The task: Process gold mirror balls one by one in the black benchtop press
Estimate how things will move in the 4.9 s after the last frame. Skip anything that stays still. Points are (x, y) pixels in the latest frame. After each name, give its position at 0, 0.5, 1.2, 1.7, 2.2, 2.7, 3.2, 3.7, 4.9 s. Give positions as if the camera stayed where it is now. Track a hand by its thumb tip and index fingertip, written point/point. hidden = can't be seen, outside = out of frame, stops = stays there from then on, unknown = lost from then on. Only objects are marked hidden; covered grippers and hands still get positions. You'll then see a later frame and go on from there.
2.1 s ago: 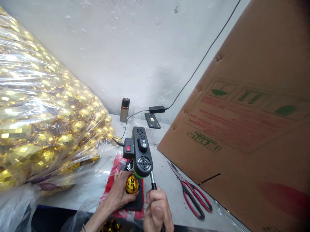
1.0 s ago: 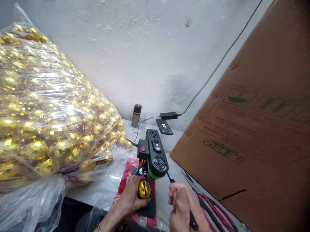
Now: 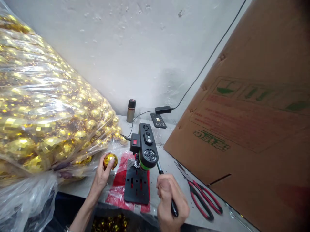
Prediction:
gold mirror ball: (110, 162) (136, 177) (138, 181) (139, 181) (139, 181) (140, 180) (139, 180) hidden hidden
left hand: (112, 157)/(110, 153) (138, 183)/(134, 168) (140, 187)/(139, 174) (140, 188)/(140, 175) (141, 188)/(139, 176) (141, 190)/(140, 173) (141, 193)/(140, 173) (98, 156)/(102, 153) (136, 180)/(131, 170)
right hand: (162, 181)/(157, 196) (162, 181)/(156, 194) (162, 190)/(154, 203) (163, 193)/(152, 202) (163, 194)/(152, 204) (161, 195)/(151, 204) unknown

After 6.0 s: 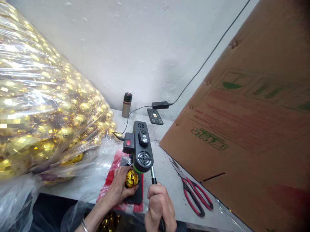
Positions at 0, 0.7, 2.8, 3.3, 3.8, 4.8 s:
press lever with black grip: (155, 185) (154, 184) hidden (161, 184) (162, 184) (163, 190)
gold mirror ball: hidden hidden hidden (108, 163) (124, 174) outside
left hand: (133, 186)/(133, 173) (133, 185)/(133, 174) (102, 146)/(104, 144) (108, 158)/(111, 155) (121, 168)/(125, 164) outside/(149, 225)

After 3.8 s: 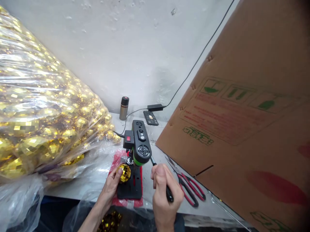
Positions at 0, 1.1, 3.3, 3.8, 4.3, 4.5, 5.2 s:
gold mirror ball: (124, 173) outside hidden hidden hidden hidden hidden
gold mirror ball: hidden hidden hidden hidden (106, 168) (106, 176) (123, 174)
left hand: (122, 167)/(124, 164) (148, 228)/(149, 220) (100, 155)/(100, 150) unknown
right hand: (159, 167)/(154, 185) outside/(151, 213) (106, 142)/(104, 137) (114, 153)/(116, 145) (110, 176)/(111, 166) (111, 185)/(111, 173) (160, 190)/(156, 179)

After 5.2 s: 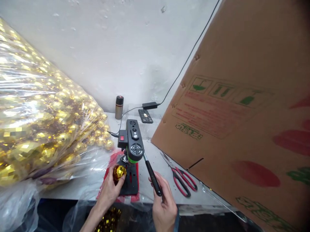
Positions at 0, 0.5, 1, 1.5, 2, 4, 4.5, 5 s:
press lever with black grip: (152, 174) (152, 176) (151, 173) (147, 174) (146, 174) (146, 170) (151, 169) (150, 171)
gold mirror ball: (120, 173) (125, 176) (128, 175) (129, 175) (129, 175) hidden hidden hidden
gold mirror ball: hidden hidden hidden hidden hidden hidden (118, 166) (125, 173)
left hand: (122, 174)/(119, 166) (126, 180)/(126, 167) (132, 180)/(130, 169) (132, 180)/(130, 170) (132, 180)/(131, 170) (112, 149)/(114, 150) (118, 162)/(116, 160) (126, 176)/(123, 166)
right hand: (154, 185)/(150, 175) (153, 187)/(156, 174) (147, 184)/(142, 176) (147, 184)/(140, 191) (148, 184)/(140, 192) (148, 172)/(142, 187) (151, 165)/(144, 180) (149, 168)/(144, 182)

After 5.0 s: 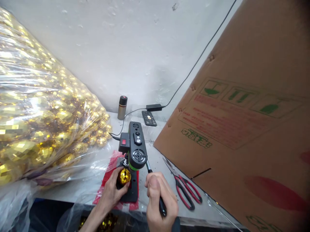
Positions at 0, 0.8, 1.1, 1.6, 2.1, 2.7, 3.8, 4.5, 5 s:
press lever with black grip: (154, 182) (149, 181) (148, 182) (148, 183) (143, 185) (151, 181) (151, 178) (153, 180) (152, 181)
gold mirror ball: (124, 177) (128, 180) (128, 180) (128, 180) (128, 180) (121, 201) hidden hidden hidden
gold mirror ball: hidden hidden hidden hidden hidden hidden (104, 163) (124, 176) (127, 180)
left hand: (126, 181)/(123, 169) (129, 185)/(129, 174) (129, 185)/(129, 174) (129, 186)/(129, 175) (130, 186)/(129, 174) (122, 202)/(120, 180) (108, 162)/(107, 157) (126, 180)/(123, 169) (128, 186)/(129, 171)
right hand: (152, 178)/(145, 194) (150, 190)/(141, 204) (151, 194)/(140, 204) (150, 194)/(140, 204) (145, 194)/(137, 204) (151, 181)/(144, 198) (153, 178)/(144, 195) (152, 177)/(146, 193) (152, 180)/(145, 196)

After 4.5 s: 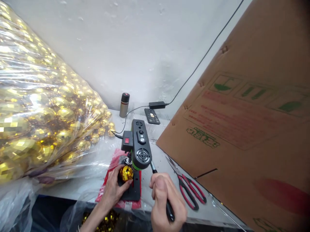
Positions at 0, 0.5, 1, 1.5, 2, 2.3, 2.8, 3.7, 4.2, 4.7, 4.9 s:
press lever with black grip: (158, 182) (157, 183) (152, 181) (152, 182) (151, 183) (152, 183) (159, 180) hidden hidden (155, 184) (154, 184)
gold mirror ball: (126, 174) (130, 178) (131, 179) (131, 179) (130, 178) (130, 178) (129, 179) hidden hidden hidden hidden
left hand: (129, 179)/(125, 167) (131, 184)/(131, 170) (131, 186)/(132, 171) (131, 186)/(131, 170) (131, 186)/(131, 170) (131, 185)/(130, 170) (129, 187)/(129, 170) (112, 137)/(116, 132) unknown
right hand: (157, 178)/(150, 195) (157, 182)/(149, 198) (156, 193)/(144, 205) (156, 194)/(144, 206) (155, 196)/(143, 205) (156, 197)/(143, 206) (158, 181)/(148, 197) unknown

